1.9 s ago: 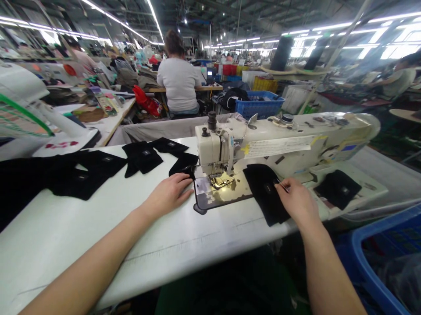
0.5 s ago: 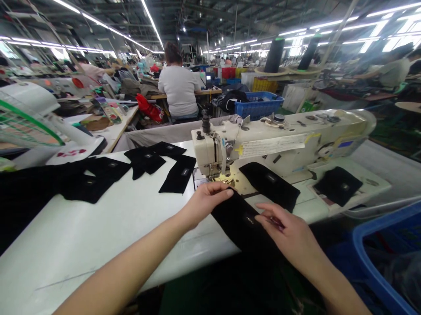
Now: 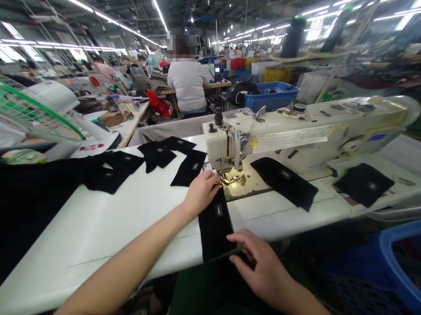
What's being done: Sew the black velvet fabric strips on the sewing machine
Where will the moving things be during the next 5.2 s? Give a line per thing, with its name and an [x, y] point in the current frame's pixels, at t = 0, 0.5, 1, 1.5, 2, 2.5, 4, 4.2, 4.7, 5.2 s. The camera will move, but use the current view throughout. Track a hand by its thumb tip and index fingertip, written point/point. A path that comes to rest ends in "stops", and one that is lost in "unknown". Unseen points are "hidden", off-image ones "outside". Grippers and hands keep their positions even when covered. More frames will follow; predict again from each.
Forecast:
black velvet fabric strip: [215, 223] [218, 216] [217, 215] [216, 212] [216, 200] [215, 195] [201, 160] stops
black velvet fabric strip: [284, 182] [284, 182] [284, 182] [284, 182] [284, 182] [284, 182] [275, 172] [273, 174] [278, 180] [276, 179]
small metal thread snips: [239, 251] [244, 250] [243, 249] [241, 245] [242, 252] [239, 236] [278, 185] [293, 182] [295, 175] [301, 183]
left hand: [219, 186]/[220, 186] [220, 184]/[220, 185] [219, 183]/[221, 183] [218, 182]/[221, 181] [227, 228]/[230, 226] [226, 236]/[232, 226] [218, 187]/[223, 182] [218, 186]/[223, 182] [218, 186]/[222, 181] [216, 186]/[220, 179]
right hand: [235, 252]/[229, 242] [240, 239]/[231, 236] [240, 238]/[232, 238] [244, 239]/[231, 237] [241, 240]/[232, 232] [243, 231]/[230, 226] [271, 182]/[267, 181] [285, 177]/[282, 175] [289, 174]/[292, 173] [294, 181]/[294, 179]

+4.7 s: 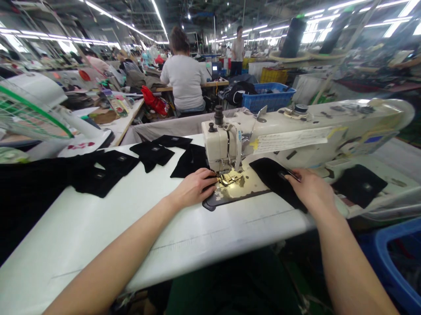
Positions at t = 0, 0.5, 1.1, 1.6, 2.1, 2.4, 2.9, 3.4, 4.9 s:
black velvet fabric strip: [198, 159] [198, 157] [191, 164] stops
black velvet fabric strip: [278, 181] [278, 181] [230, 214] [216, 227] [215, 221] [214, 219] [214, 216] [215, 212] [210, 183]
small metal thread snips: [294, 176] [301, 185] [261, 230] [244, 256] [247, 261] [243, 257] [240, 251] [241, 255] [229, 210]
left hand: [216, 187]/[221, 183] [214, 187]/[218, 180] [224, 191]/[224, 190] [219, 186]/[219, 185] [219, 185]/[219, 186] [219, 184]/[220, 185] [218, 183]/[219, 183] [221, 207]/[225, 205] [221, 211]/[226, 203]
right hand: [288, 175]/[291, 173] [294, 183]/[294, 181] [255, 222]/[250, 217] [235, 255]/[229, 246] [247, 245]/[233, 240] [244, 244]/[232, 240] [244, 241]/[231, 240] [247, 244]/[230, 235] [234, 205]/[226, 201]

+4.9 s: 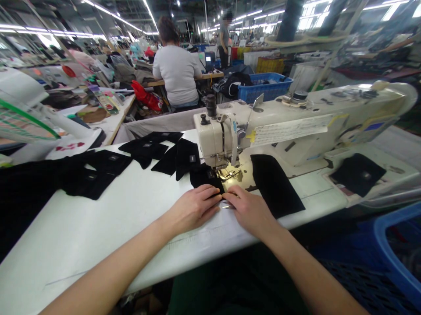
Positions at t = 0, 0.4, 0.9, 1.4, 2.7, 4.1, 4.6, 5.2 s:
black velvet fabric strip: [206, 179] [199, 170] [195, 163] [194, 161] [150, 196] stops
black velvet fabric strip: [276, 185] [276, 185] [269, 183] [271, 185] [212, 233] [214, 219] [213, 217] [214, 214]
small metal thread snips: [228, 206] [244, 194] [281, 179] [288, 177] [257, 236] [248, 256] [244, 255] [240, 248]
left hand: [219, 208]/[224, 200] [216, 195]/[221, 188] [214, 184]/[218, 179] [213, 179]/[216, 180] [217, 188]/[213, 187] [217, 182]/[217, 184] [216, 180]/[218, 182] [215, 179]/[218, 179]
right hand: [232, 200]/[224, 197] [249, 192]/[239, 187] [276, 179]/[276, 172] [277, 176]/[281, 179] [240, 239]/[241, 233] [246, 242]/[230, 236] [245, 241]/[233, 237] [243, 238]/[232, 236]

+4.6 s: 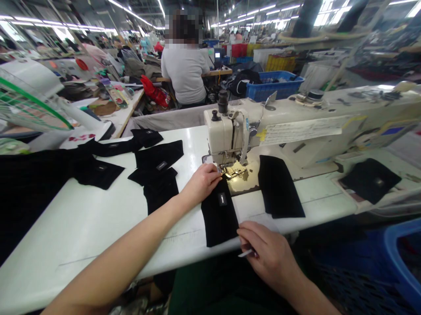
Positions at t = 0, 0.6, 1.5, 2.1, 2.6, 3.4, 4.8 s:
black velvet fabric strip: [219, 213] [219, 210] [217, 192] [212, 173] [205, 158] [201, 151] [182, 164]
black velvet fabric strip: [280, 186] [280, 186] [280, 186] [280, 186] [280, 186] [276, 185] [257, 225]
small metal thread snips: [247, 252] [243, 245] [241, 235] [234, 206] [231, 194] [292, 185] [308, 229]
left hand: [221, 177]/[223, 179] [220, 176]/[223, 176] [228, 237]/[234, 229] [223, 209]/[229, 203] [220, 191]/[225, 186] [218, 180]/[223, 176] [236, 187]/[244, 190]
right hand: [249, 239]/[237, 234] [247, 236]/[236, 233] [249, 233]/[234, 223] [238, 204]/[229, 199] [235, 194]/[228, 189] [282, 183]/[291, 183] [279, 224]/[275, 227]

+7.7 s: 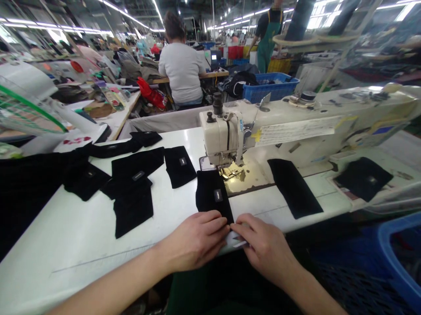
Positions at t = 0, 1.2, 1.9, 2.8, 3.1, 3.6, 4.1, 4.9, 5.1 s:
black velvet fabric strip: [213, 195] [206, 169] [199, 156] [195, 153] [191, 159] [186, 165] stops
black velvet fabric strip: [294, 187] [294, 187] [294, 187] [284, 180] [287, 185] [252, 232] [213, 234] [215, 222] [215, 221]
small metal thread snips: [240, 242] [229, 200] [229, 194] [295, 187] [304, 181] [303, 231] [261, 234] [249, 249] [248, 253]
left hand: [225, 242]/[233, 234] [219, 204]/[225, 198] [215, 186]/[220, 181] [212, 178]/[218, 174] [200, 182]/[208, 178] [221, 198]/[230, 192] [222, 188]/[218, 188] [218, 180]/[217, 180] [218, 182]/[218, 184]
right hand: [249, 238]/[231, 228] [233, 197]/[224, 194] [232, 193]/[223, 189] [285, 182]/[293, 182] [294, 178]/[299, 181] [279, 223]/[268, 222] [241, 233]/[240, 225] [237, 245]/[234, 241] [245, 247]/[231, 241]

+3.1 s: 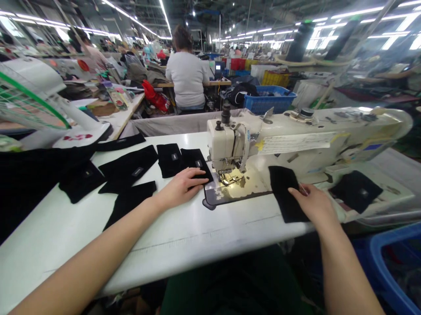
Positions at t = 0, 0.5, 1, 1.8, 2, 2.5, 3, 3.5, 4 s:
black velvet fabric strip: [287, 192] [262, 232] [225, 233] [218, 224] [218, 224] [218, 218] [217, 217] [218, 211] [217, 198]
small metal thread snips: [303, 190] [304, 237] [262, 239] [250, 254] [248, 259] [246, 254] [241, 252] [241, 254] [240, 245]
left hand: [202, 185]/[211, 182] [225, 202]/[233, 197] [225, 192]/[221, 192] [220, 185]/[219, 184] [220, 186]/[220, 188] [221, 183]/[222, 184] [220, 183]/[221, 183] [224, 213]/[229, 211] [226, 246]/[236, 237]
right hand: [293, 187]/[298, 190] [280, 229]/[269, 227] [243, 238]/[241, 231] [237, 250]/[235, 246] [245, 252]/[232, 245] [247, 242]/[235, 242] [248, 245]/[235, 243] [250, 248]/[233, 237] [248, 244]/[233, 235]

